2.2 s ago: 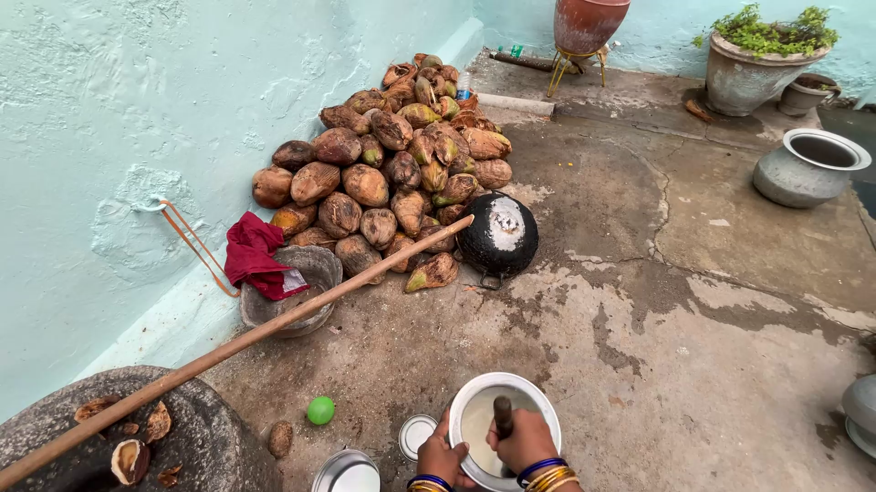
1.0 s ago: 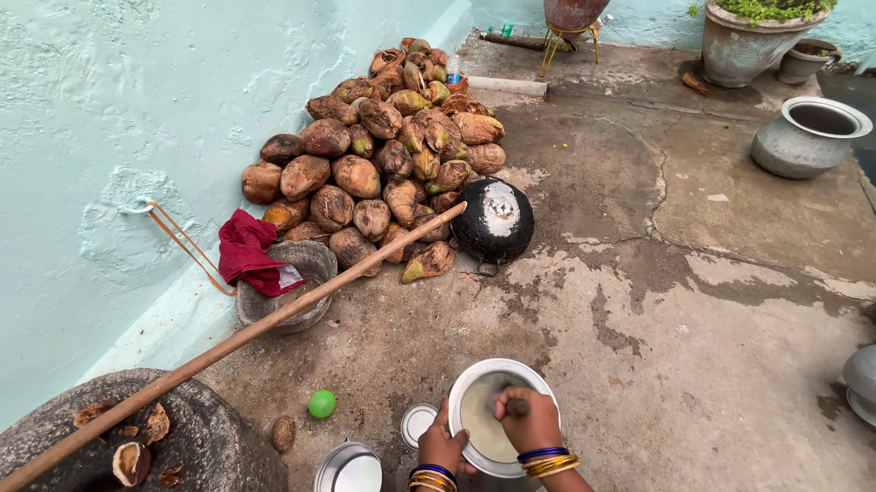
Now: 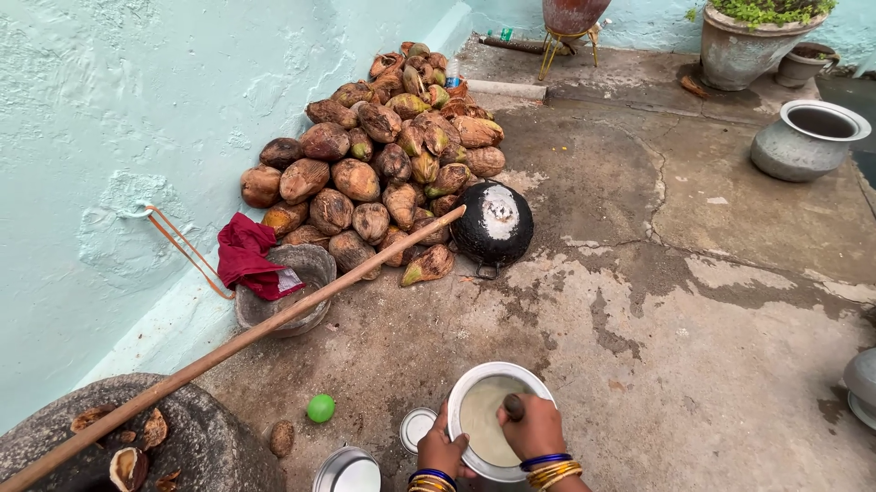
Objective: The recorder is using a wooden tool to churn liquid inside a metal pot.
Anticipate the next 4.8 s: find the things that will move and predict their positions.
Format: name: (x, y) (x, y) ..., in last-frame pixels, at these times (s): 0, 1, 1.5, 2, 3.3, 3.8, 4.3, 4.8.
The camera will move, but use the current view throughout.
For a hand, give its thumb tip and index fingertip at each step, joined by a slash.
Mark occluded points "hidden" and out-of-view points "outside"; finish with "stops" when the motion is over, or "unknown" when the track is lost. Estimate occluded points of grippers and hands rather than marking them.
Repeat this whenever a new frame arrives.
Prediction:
wooden-handled churning ladle: (513, 411) (501, 419) (502, 413) (504, 426) (487, 417) (503, 403) (515, 422) (501, 414)
right hand: (503, 411)/(505, 414) (497, 428)/(494, 431) (496, 420)/(499, 420) (497, 429)/(498, 425) (488, 427)/(484, 433) (503, 411)/(504, 412) (508, 420)/(504, 422) (500, 423)/(504, 416)

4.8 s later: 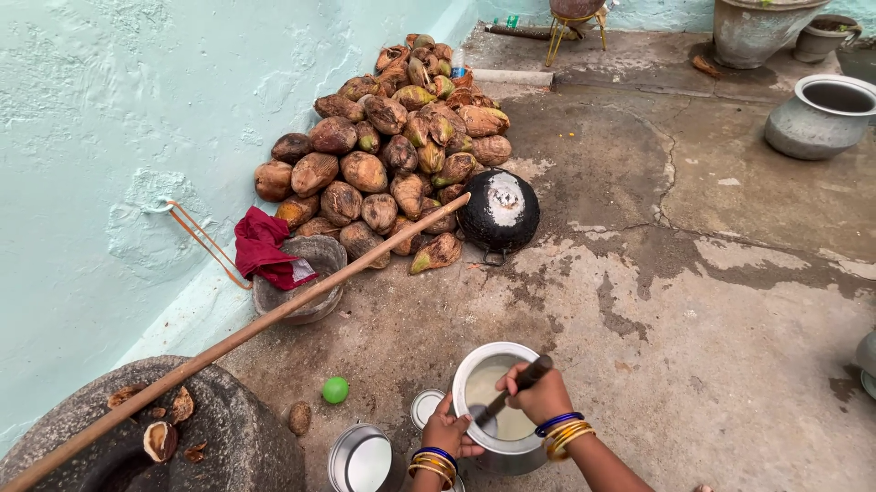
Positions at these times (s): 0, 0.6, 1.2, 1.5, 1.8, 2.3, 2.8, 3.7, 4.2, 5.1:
wooden-handled churning ladle: (509, 392) (511, 400) (519, 395) (516, 394) (512, 393) (500, 406) (510, 388) (496, 391) (514, 406) (529, 387)
right hand: (508, 401)/(511, 393) (504, 398)/(501, 399) (512, 391)/(511, 390) (513, 392)/(506, 393) (512, 395)/(508, 397) (491, 405)/(489, 410) (507, 390)/(506, 393) (492, 395)/(496, 396) (513, 406)/(511, 406) (525, 383)/(524, 382)

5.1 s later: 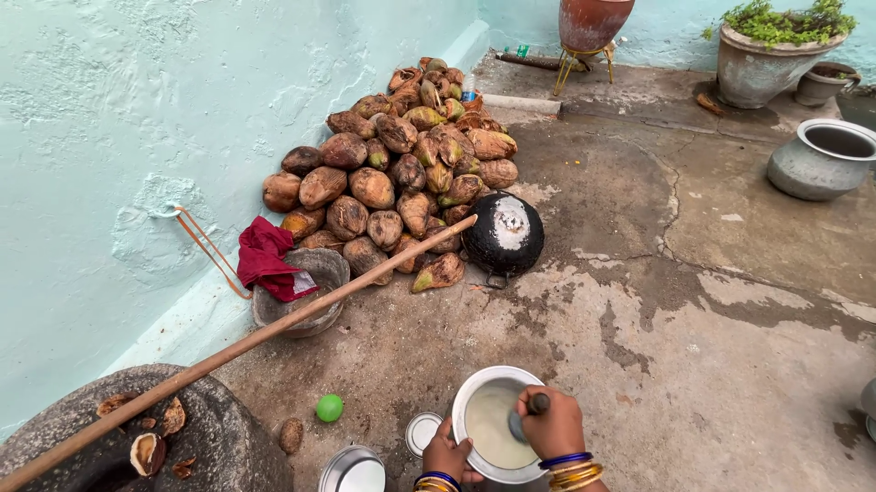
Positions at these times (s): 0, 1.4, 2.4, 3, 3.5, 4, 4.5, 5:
wooden-handled churning ladle: (528, 413) (508, 415) (508, 423) (514, 413) (496, 428) (512, 413) (495, 426) (515, 421)
right hand: (524, 408)/(523, 407) (505, 424)/(499, 426) (507, 432)/(500, 435) (515, 416)/(511, 420) (493, 435)/(491, 438) (512, 417)/(505, 420) (488, 438)/(491, 435) (510, 423)/(506, 426)

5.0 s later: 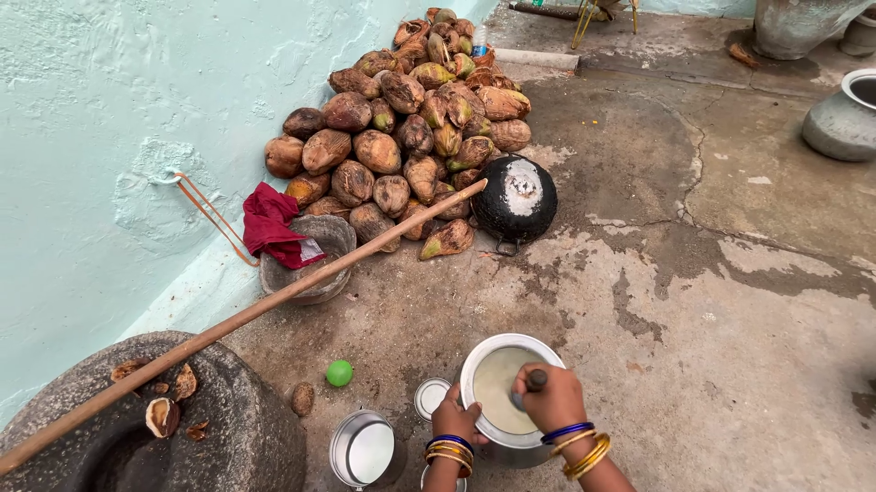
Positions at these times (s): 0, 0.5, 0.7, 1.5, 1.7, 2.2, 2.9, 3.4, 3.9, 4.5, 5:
right hand: (524, 389)/(520, 393) (504, 393)/(510, 390) (521, 392)/(515, 397) (510, 389)/(513, 389) (526, 394)/(520, 396) (517, 391)/(522, 387) (520, 382)/(528, 379) (539, 386)/(531, 385) (516, 387)/(521, 382) (520, 397)/(520, 392) (536, 375)/(530, 378)

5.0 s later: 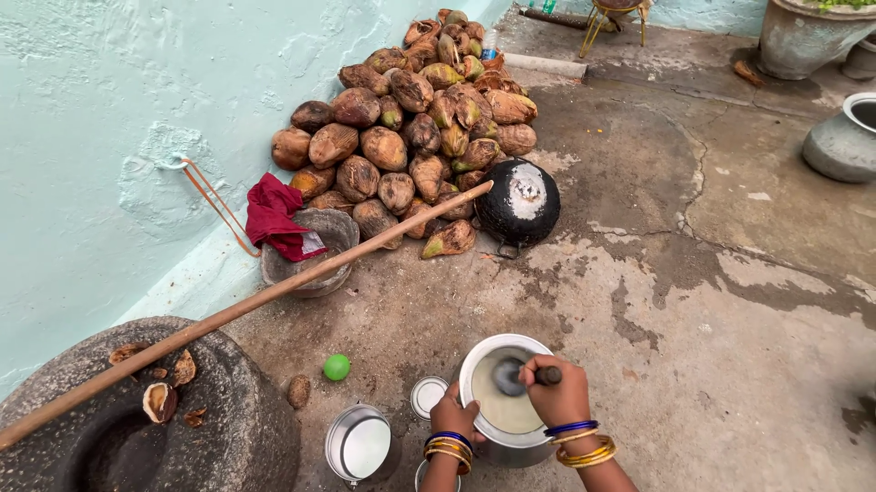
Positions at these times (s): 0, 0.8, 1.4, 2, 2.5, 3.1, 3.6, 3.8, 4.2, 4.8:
wooden-handled churning ladle: (526, 376) (518, 395) (525, 382) (517, 392) (520, 386) (512, 393) (521, 402) (517, 390) (528, 391) (514, 386)
right hand: (533, 378)/(528, 380) (521, 394)/(514, 397) (530, 380)/(524, 382) (520, 395)/(518, 398) (524, 384)/(522, 390) (518, 398)/(513, 403) (516, 406)/(511, 407) (521, 390)/(521, 396) (529, 391)/(528, 395) (516, 395)/(524, 390)

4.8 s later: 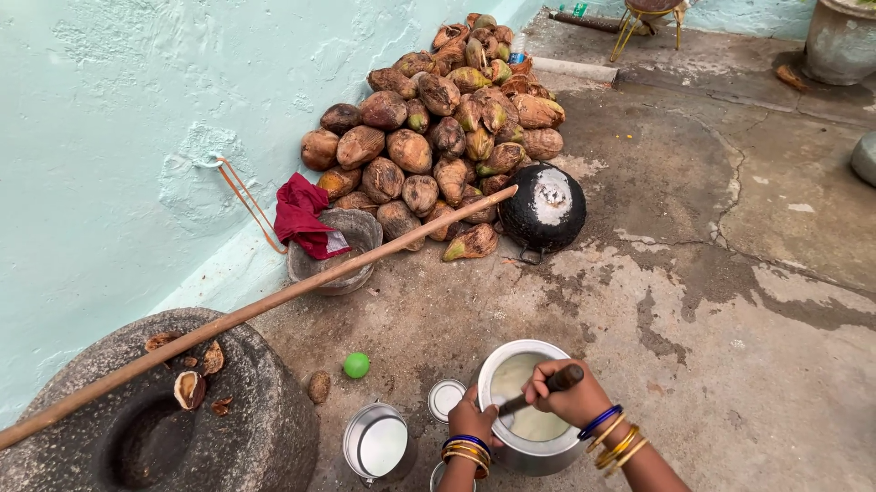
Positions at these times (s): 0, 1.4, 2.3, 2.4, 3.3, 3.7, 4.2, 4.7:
wooden-handled churning ladle: (537, 392) (534, 375) (533, 375) (528, 382) (534, 367) (537, 379) (538, 404) (549, 416)
right hand: (538, 402)/(547, 397) (545, 381)/(540, 383) (528, 374)/(526, 378) (531, 385)/(525, 390) (538, 365)/(532, 368) (538, 379)/(546, 370) (537, 411)/(549, 407) (554, 421)/(560, 423)

